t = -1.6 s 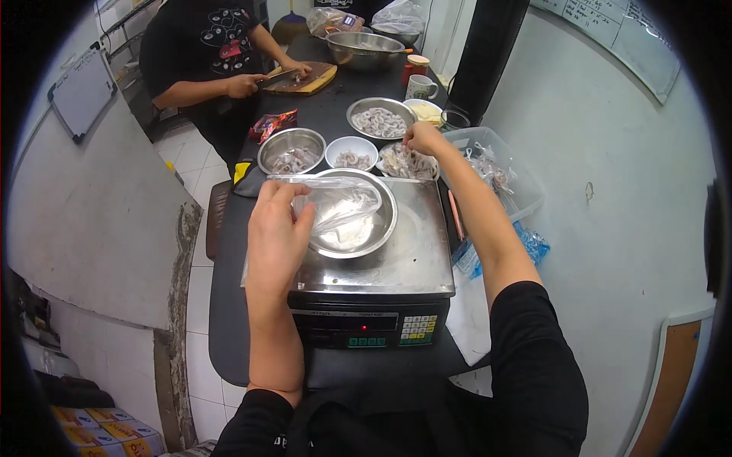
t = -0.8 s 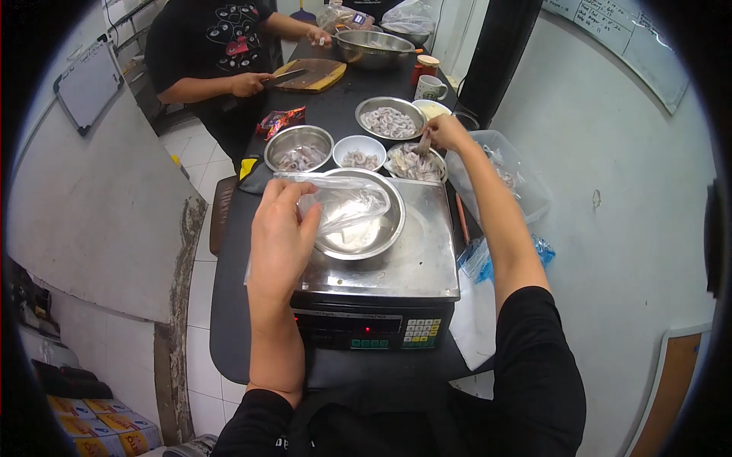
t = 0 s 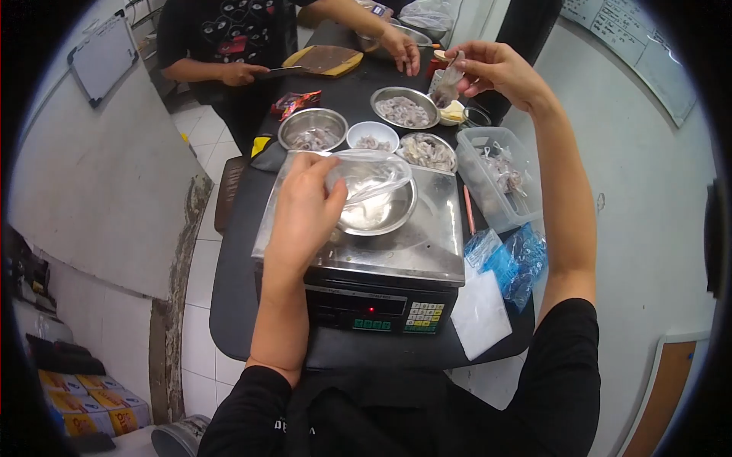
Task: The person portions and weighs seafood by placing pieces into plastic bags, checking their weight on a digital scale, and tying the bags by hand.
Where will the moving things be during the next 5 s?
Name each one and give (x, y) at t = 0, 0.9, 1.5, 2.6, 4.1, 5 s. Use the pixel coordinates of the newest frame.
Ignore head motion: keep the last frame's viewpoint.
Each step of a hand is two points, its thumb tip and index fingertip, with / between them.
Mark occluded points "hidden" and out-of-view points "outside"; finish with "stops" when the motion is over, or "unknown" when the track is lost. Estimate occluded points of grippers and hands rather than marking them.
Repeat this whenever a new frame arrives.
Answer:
clear plastic bag: (368, 181) (366, 197) (369, 192) (367, 191) (359, 196) (359, 196)
large raw squid piece: (447, 83) (357, 202) (357, 202) (357, 202) hidden hidden
left hand: (339, 182)/(336, 161) (346, 186)/(338, 177) (344, 182)/(334, 171) (345, 188)/(342, 172) (314, 186)/(292, 182) (331, 193)/(315, 176)
right hand: (455, 63)/(446, 58) (437, 121)/(434, 116) (443, 142)/(443, 139) (441, 122)/(443, 129) (398, 121)/(394, 120) (416, 114)/(417, 109)

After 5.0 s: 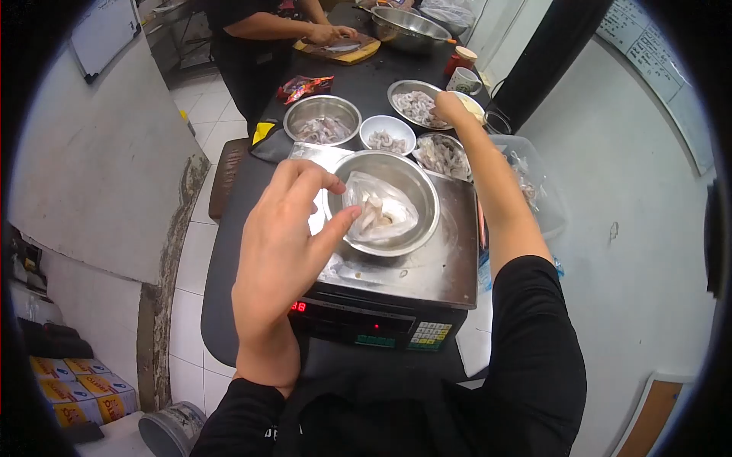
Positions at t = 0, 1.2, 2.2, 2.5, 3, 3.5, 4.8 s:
left hand: (351, 211)/(333, 190) (344, 207)/(328, 185) (332, 205)/(318, 182) (332, 203)/(327, 185) (347, 211)/(351, 190) (363, 216)/(365, 183) (356, 206)/(353, 183)
right hand: (435, 112)/(436, 107) (429, 118)/(439, 114) (444, 93)/(438, 90) (441, 98)/(431, 92) (396, 202)/(384, 193) (385, 223)/(385, 209) (431, 118)/(434, 109)

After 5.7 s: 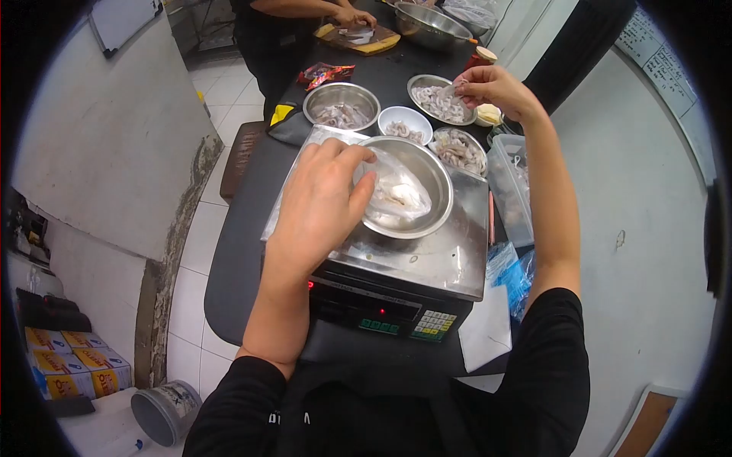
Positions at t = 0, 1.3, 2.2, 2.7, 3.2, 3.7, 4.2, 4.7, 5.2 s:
clear plastic bag: (396, 190) (394, 189) (394, 189) (394, 188) (393, 191) (386, 187) (375, 185) (373, 185) (379, 187)
small raw squid ring: hidden hidden (446, 96) (427, 88) hidden hidden hidden hidden hidden
raw squid tentacle piece: hidden hidden hidden hidden hidden hidden hidden (346, 124) (359, 90)
left hand: (369, 176)/(365, 159) (371, 186)/(357, 156) (367, 187)/(361, 158) (367, 182)/(366, 163) (365, 179)/(364, 158) (340, 176)/(331, 167) (331, 173)/(323, 162) (329, 173)/(320, 161) (339, 173)/(329, 159)
right hand: (460, 87)/(457, 86) (440, 99)/(435, 96) (447, 96)/(445, 95) (434, 83)/(433, 84) (405, 143)/(405, 144) (352, 128)/(335, 122) (353, 129)/(345, 127) (352, 129)/(349, 127) (358, 82)/(356, 82)

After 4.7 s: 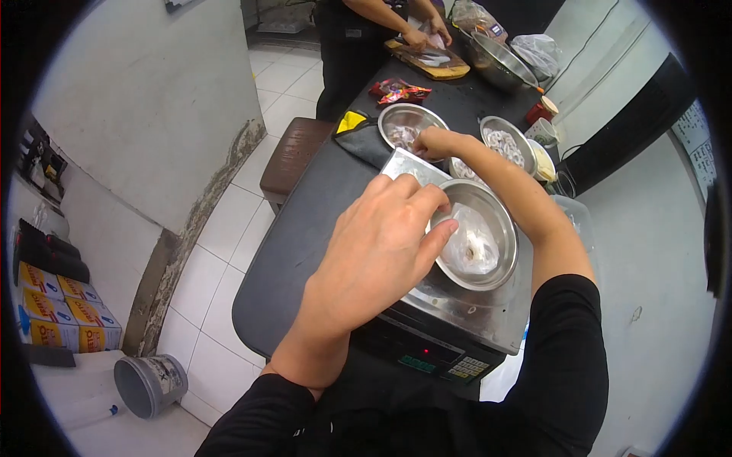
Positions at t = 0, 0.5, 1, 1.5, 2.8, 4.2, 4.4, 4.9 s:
raw squid tentacle piece: (414, 150) (447, 124) (477, 250) (469, 257) (469, 257) hidden hidden hidden
left hand: (446, 226)/(438, 210) (455, 228)/(445, 209) (467, 236)/(465, 209) (455, 233)/(443, 195) (457, 243)/(457, 202) (446, 242)/(444, 200) (448, 243)/(440, 201) (446, 242)/(433, 198)
right hand: (422, 158)/(418, 154) (452, 117)/(448, 116) (501, 254)/(489, 242) (551, 279)/(544, 263) (470, 179)/(468, 172) (535, 216)/(525, 206) (515, 175)/(511, 169) (468, 179)/(467, 175)

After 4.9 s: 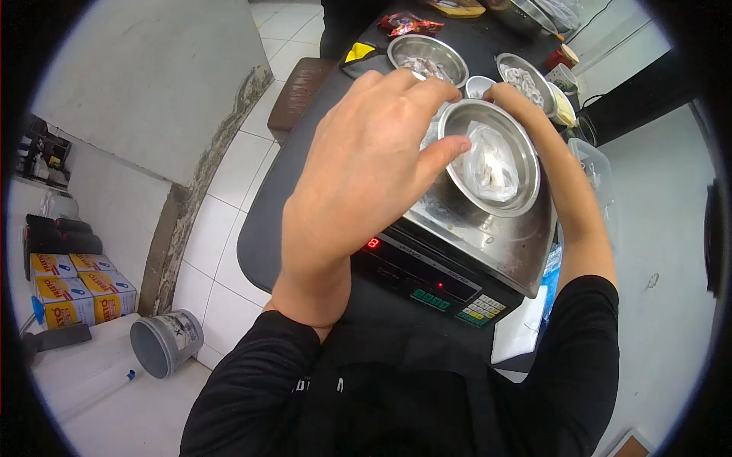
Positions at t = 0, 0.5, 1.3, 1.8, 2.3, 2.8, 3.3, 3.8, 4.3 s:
clear plastic bag: (487, 163) (487, 163) (487, 163) (487, 163) (493, 165) (510, 144) (534, 163) (521, 174) (550, 232)
left hand: (461, 145)/(444, 97) (462, 138)/(450, 97) (464, 168)/(451, 140) (458, 136)/(437, 89) (483, 156)/(459, 88) (507, 134)/(495, 101) (549, 192)/(569, 129) (558, 142)/(559, 127) (557, 306)/(583, 193)
right hand: (485, 110)/(484, 107) (545, 127)/(543, 123) (523, 200)/(533, 173) (527, 189)/(537, 172) (523, 184)/(539, 170) (556, 112)/(542, 99) (588, 113)/(572, 94) (519, 166)/(601, 105) (628, 241)/(639, 170)

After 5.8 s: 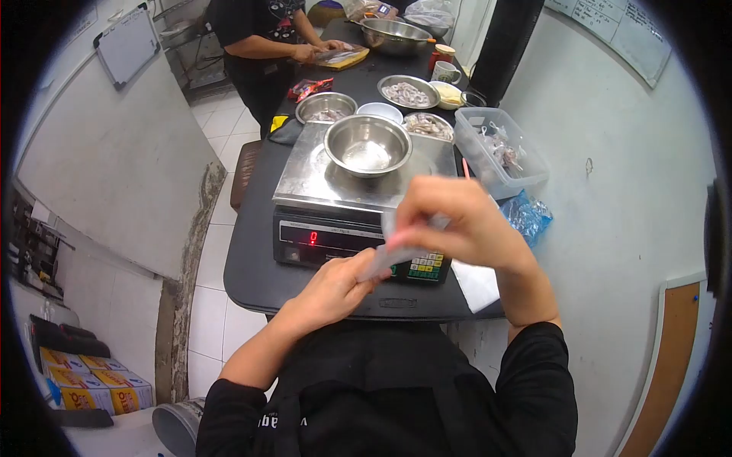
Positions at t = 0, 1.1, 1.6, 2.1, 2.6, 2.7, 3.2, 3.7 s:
clear plastic bag: (381, 256) (404, 275) (366, 269) (414, 290) (445, 288) (461, 253) (502, 153) hidden
left hand: (385, 270)/(382, 271) (384, 281)/(395, 280) (353, 272)/(357, 269) (392, 298)/(381, 254) (403, 294)/(399, 260) (386, 288)/(382, 246) (297, 276)/(290, 259) (286, 285)/(267, 284)
right hand: (400, 245)/(409, 216) (375, 297)/(367, 303) (363, 318)/(372, 306) (410, 306)/(392, 269) (455, 294)/(459, 282) (475, 264)/(483, 260) (492, 136)/(499, 125) (351, 60)/(349, 53)

